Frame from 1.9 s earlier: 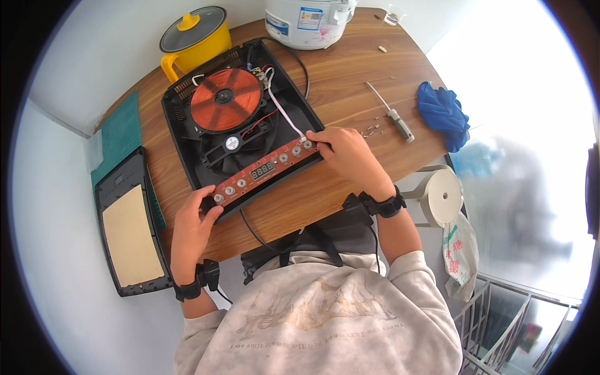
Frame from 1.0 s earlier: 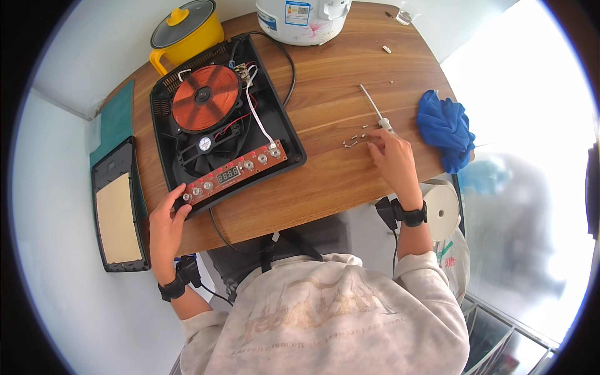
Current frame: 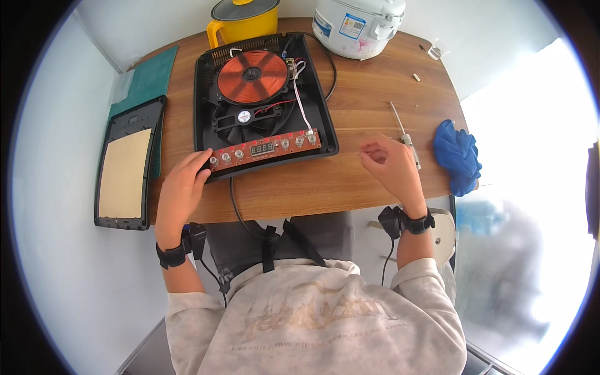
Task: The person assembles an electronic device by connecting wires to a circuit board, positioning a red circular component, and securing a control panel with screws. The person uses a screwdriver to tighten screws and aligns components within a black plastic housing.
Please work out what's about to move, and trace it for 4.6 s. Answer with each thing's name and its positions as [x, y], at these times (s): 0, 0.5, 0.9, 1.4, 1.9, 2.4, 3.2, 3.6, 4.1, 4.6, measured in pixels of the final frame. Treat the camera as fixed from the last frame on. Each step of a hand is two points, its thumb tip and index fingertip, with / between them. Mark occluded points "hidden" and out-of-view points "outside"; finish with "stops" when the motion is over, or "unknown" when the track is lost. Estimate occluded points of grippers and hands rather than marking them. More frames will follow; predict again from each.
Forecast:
small metal screw: [361, 152] [326, 140] [319, 142] stops
left hand: [205, 171]/[208, 150] [297, 145]/[298, 122] [308, 153]/[309, 132] [310, 150]/[310, 132] [311, 150]/[310, 131] [311, 150]/[309, 131] [311, 151]/[310, 131] [311, 150]/[310, 131] [310, 151]/[310, 131] [312, 153]/[313, 144]
right hand: [364, 152]/[365, 148] [334, 141]/[332, 138] [327, 141]/[326, 140] [326, 143]/[326, 139] [331, 144]/[329, 139] [328, 145]/[329, 141] [329, 144]/[326, 138] [328, 145]/[327, 140] [338, 145]/[332, 134] [424, 158]/[433, 151]

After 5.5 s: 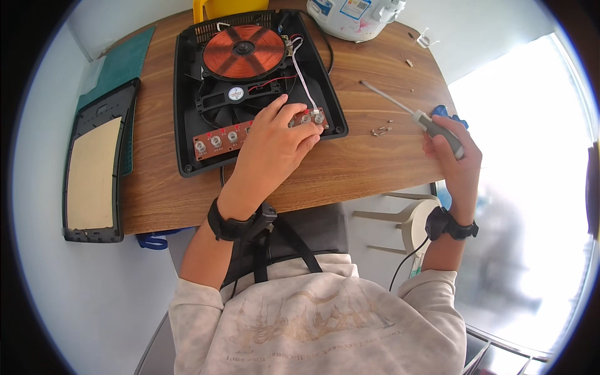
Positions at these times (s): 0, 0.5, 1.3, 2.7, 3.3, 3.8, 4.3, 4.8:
grey-handled screwdriver: [417, 115] [397, 137] [397, 137] [388, 126] [386, 118] [378, 107] [364, 109] [359, 103]
right hand: [432, 136]/[434, 120] [418, 151]/[415, 136] [420, 151]/[414, 138] [414, 127]/[406, 120] [413, 116]/[408, 107] [405, 109]/[404, 85] [412, 113]/[395, 79] [373, 64]/[394, 64]

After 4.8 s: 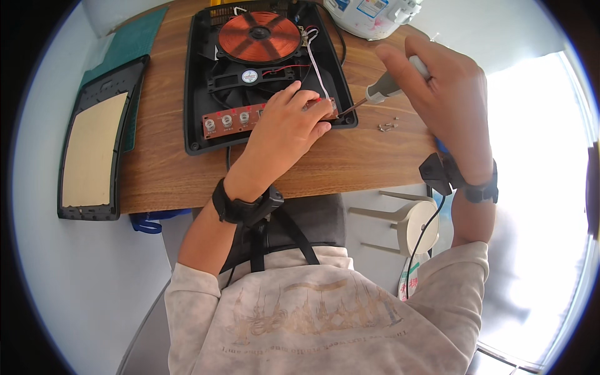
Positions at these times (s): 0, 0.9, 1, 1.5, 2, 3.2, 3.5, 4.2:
grey-handled screwdriver: [373, 95] [373, 86] [373, 88] [367, 84] [365, 88] [376, 86] [371, 88] [377, 86]
right hand: [390, 59]/[409, 62] [391, 52]/[403, 53] [383, 47]/[404, 56] [397, 62]/[387, 37] [384, 56]/[397, 46] [393, 42]/[402, 36] [399, 61]/[395, 47] [392, 47]/[415, 57]

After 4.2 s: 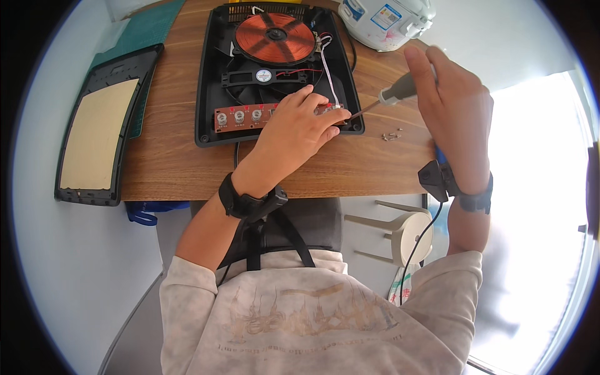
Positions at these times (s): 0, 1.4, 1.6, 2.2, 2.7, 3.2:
left hand: [333, 130]/[343, 114] [336, 130]/[344, 115] [331, 130]/[341, 115] [334, 132]/[343, 115] [332, 130]/[342, 111] [333, 131]/[334, 106]
right hand: [404, 60]/[424, 72] [393, 61]/[406, 53] [401, 74]/[405, 58] [409, 63]/[421, 66] [422, 91]/[411, 61] [401, 67]/[424, 82]

